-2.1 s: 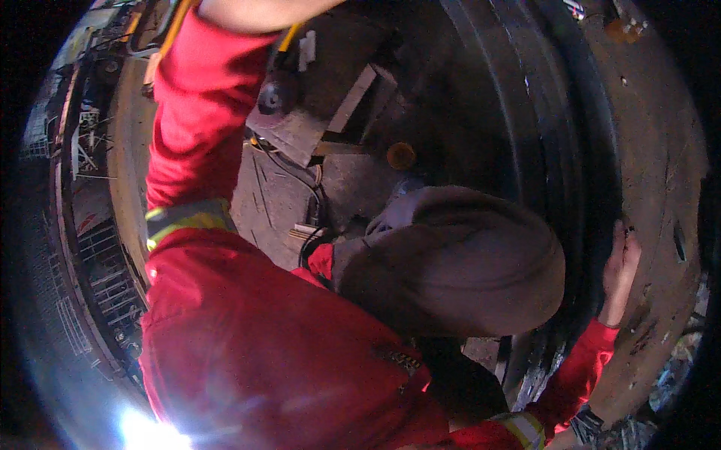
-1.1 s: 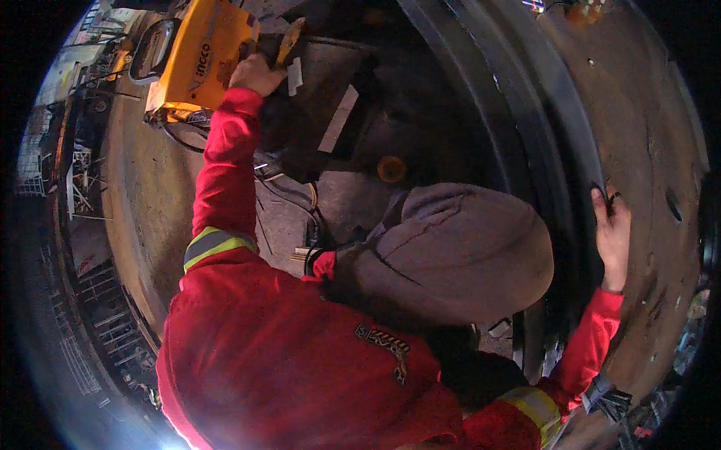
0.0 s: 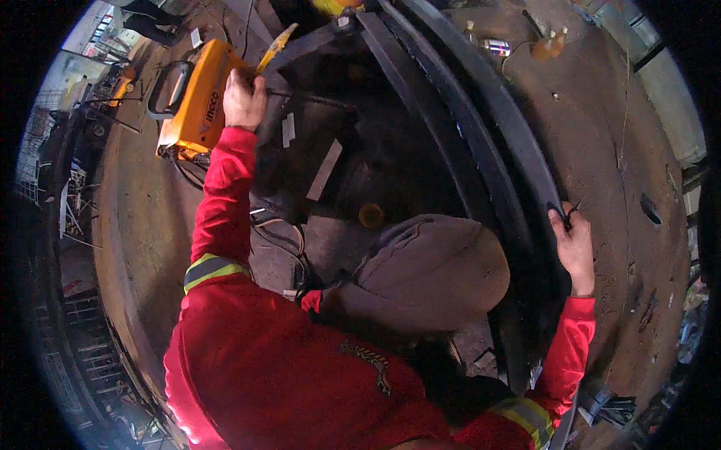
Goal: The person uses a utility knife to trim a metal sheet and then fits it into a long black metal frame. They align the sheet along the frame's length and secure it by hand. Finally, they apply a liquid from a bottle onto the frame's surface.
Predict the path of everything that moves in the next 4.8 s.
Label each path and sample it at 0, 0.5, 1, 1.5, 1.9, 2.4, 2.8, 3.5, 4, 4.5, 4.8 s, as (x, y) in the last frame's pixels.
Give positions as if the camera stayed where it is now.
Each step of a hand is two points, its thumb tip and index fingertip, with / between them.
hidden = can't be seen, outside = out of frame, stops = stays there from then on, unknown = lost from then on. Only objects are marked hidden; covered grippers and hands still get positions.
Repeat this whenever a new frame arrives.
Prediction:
glass bottle of amber liquid: (542, 49) (542, 49) (542, 49) (542, 49) (542, 49) (532, 47) (529, 46) (612, 24) (585, 198) (511, 279) (396, 224)
small whitish bottle stopper: (552, 34) (552, 34) (552, 34) (552, 34) (552, 34) hidden hidden hidden (684, 148) (568, 296) (388, 182)
small yellow-handled brush: (275, 49) (260, 89) hidden hidden hidden hidden hidden hidden hidden hidden (234, 112)
left hand: (259, 80)/(243, 73) (257, 110)/(239, 110) (263, 120)/(240, 118) (493, 30)/(496, 16) (537, 50)/(532, 35) (540, 40)/(543, 23) (533, 46)/(528, 37) unknown
right hand: (551, 211)/(553, 207) (546, 204)/(548, 201) (538, 207)/(542, 202) (526, 207)/(534, 208) (524, 224)/(534, 219) (516, 227)/(527, 233) (515, 234)/(525, 237) (539, 157)/(544, 166) (583, 308)/(622, 236) (473, 311)/(534, 254) (397, 274)/(445, 232)

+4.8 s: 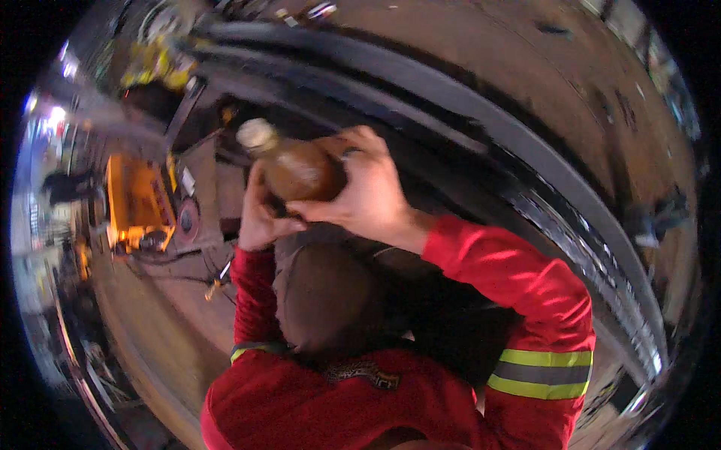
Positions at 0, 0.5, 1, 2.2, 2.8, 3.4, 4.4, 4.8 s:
glass bottle of amber liquid: (295, 168) (311, 224) (312, 252) (298, 251) (301, 252) (273, 265) (272, 231) (272, 227)
small whitish bottle stopper: (255, 134) (313, 199) (299, 217) (289, 211) (294, 199) (323, 181) (346, 197) (349, 196)
left hand: (309, 229)/(276, 151) (322, 242)/(300, 216) (315, 269)/(296, 249) (304, 273)/(286, 246) (306, 273)/(287, 245) (287, 280)/(264, 265) (276, 254)/(253, 232) (278, 248)/(250, 228)
right hand: (306, 200)/(323, 146) (289, 225)/(305, 196) (300, 216)/(316, 213) (297, 209)/(307, 207) (302, 199)/(313, 192) (331, 181)/(339, 175) (344, 198)/(362, 191) (350, 194)/(363, 187)

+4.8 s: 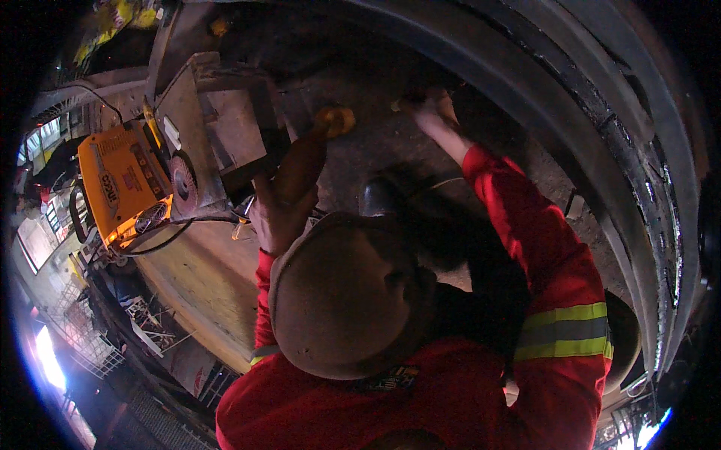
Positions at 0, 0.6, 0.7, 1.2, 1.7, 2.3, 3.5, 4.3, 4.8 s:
glass bottle of amber liquid: (301, 164) (300, 155) (299, 153) (289, 149) (276, 151) (265, 148) (263, 144) (267, 141) (268, 140)
left hand: (312, 189)/(270, 170) (314, 175)/(272, 156) (312, 173)/(272, 153) (301, 164)/(260, 138) (288, 159)/(244, 136) (281, 157)/(229, 134) (273, 149)/(222, 128) (278, 144)/(228, 124) (279, 143)/(232, 124)
right hand: (398, 103)/(413, 93) (399, 101)/(408, 96) (399, 102)/(408, 97) (396, 100)/(402, 95) (398, 103)/(400, 101) (401, 103)/(403, 102) (401, 104)/(406, 103) (404, 104)/(408, 96) (400, 105)/(408, 97)

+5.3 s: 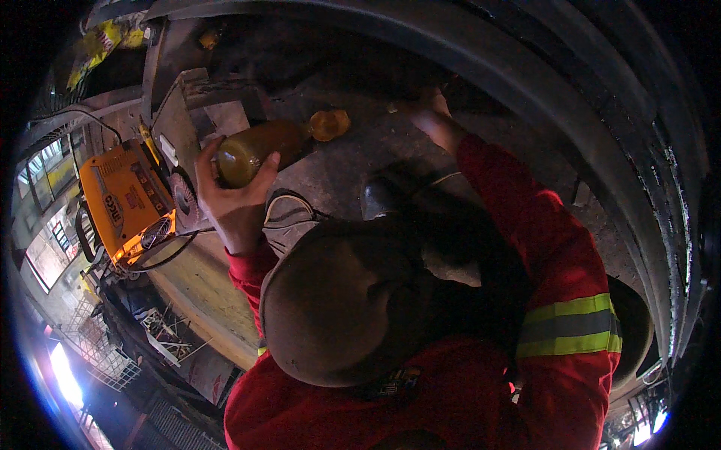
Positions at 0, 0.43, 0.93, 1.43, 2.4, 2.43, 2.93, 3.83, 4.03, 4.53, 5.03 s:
glass bottle of amber liquid: (261, 151) (260, 151) (261, 152) (267, 154) (309, 138) (310, 137) (328, 131) (267, 147) stops
left hand: (272, 155)/(223, 140) (271, 155)/(223, 139) (272, 156)/(227, 141) (279, 158)/(231, 141) (344, 93)/(306, 63) (344, 93)/(307, 63) (331, 107)/(291, 79) (287, 152)/(239, 133) stops
right hand: (394, 103)/(402, 88) (392, 105)/(407, 94) (398, 102)/(402, 94) (402, 104)/(407, 98) (432, 99)/(438, 93) (432, 99)/(438, 93) (429, 101)/(432, 99) (393, 106)/(398, 97) stops

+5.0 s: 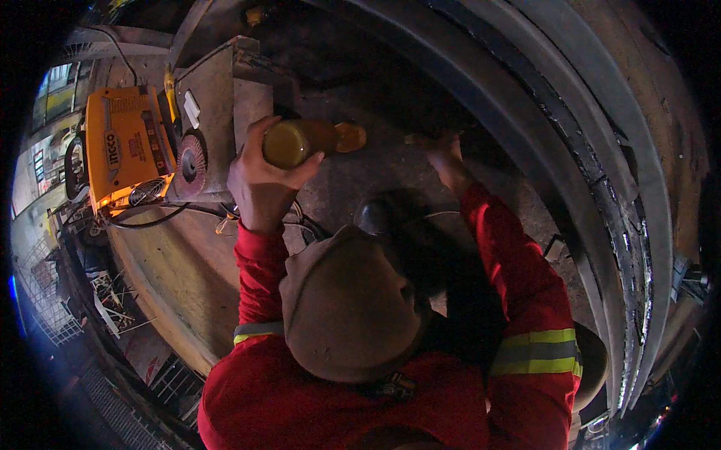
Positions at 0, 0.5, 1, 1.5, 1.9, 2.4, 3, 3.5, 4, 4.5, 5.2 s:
glass bottle of amber liquid: (299, 142) (296, 142) (301, 143) (270, 151) (286, 146) (297, 127) (301, 144) stops
left hand: (317, 154)/(278, 120) (318, 154)/(278, 121) (320, 156)/(281, 121) (277, 168)/(233, 139) (338, 135)/(310, 104) (319, 144)/(282, 107) (318, 157)/(282, 122) stops
right hand: (409, 139)/(413, 127) (410, 140)/(414, 129) (414, 140)/(418, 128) (403, 137)/(407, 126) (442, 149)/(447, 141) (412, 136)/(410, 130) (410, 137)/(412, 128) (411, 136)/(415, 126) (408, 135)/(408, 130) stops

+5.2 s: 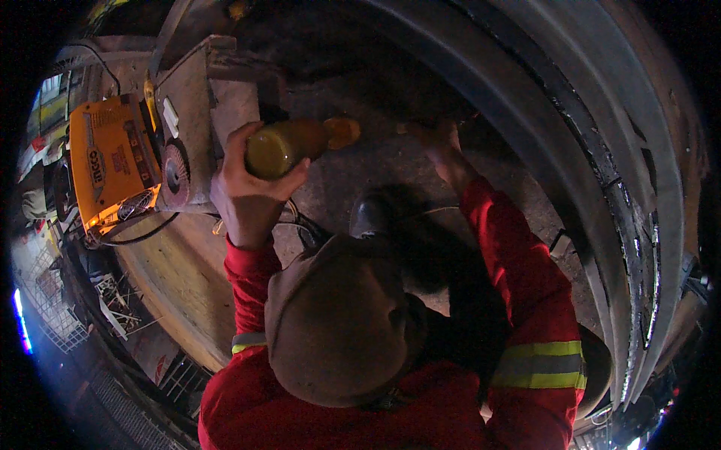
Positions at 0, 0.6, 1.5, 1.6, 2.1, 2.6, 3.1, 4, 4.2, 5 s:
left hand: (302, 159)/(262, 125) (301, 159)/(261, 125) (300, 160)/(261, 125) (301, 160)/(262, 125) (297, 160)/(260, 124) (284, 164)/(269, 116) (269, 167)/(264, 119) (254, 165)/(246, 118) stops
right hand: (404, 129)/(405, 122) (405, 125)/(407, 115) (402, 126)/(404, 117) (402, 127)/(406, 117) (401, 121)/(402, 116) (402, 114)/(404, 105) (408, 117)/(408, 113) (439, 111)/(438, 103) (439, 108)/(438, 101) (430, 105)/(439, 93)

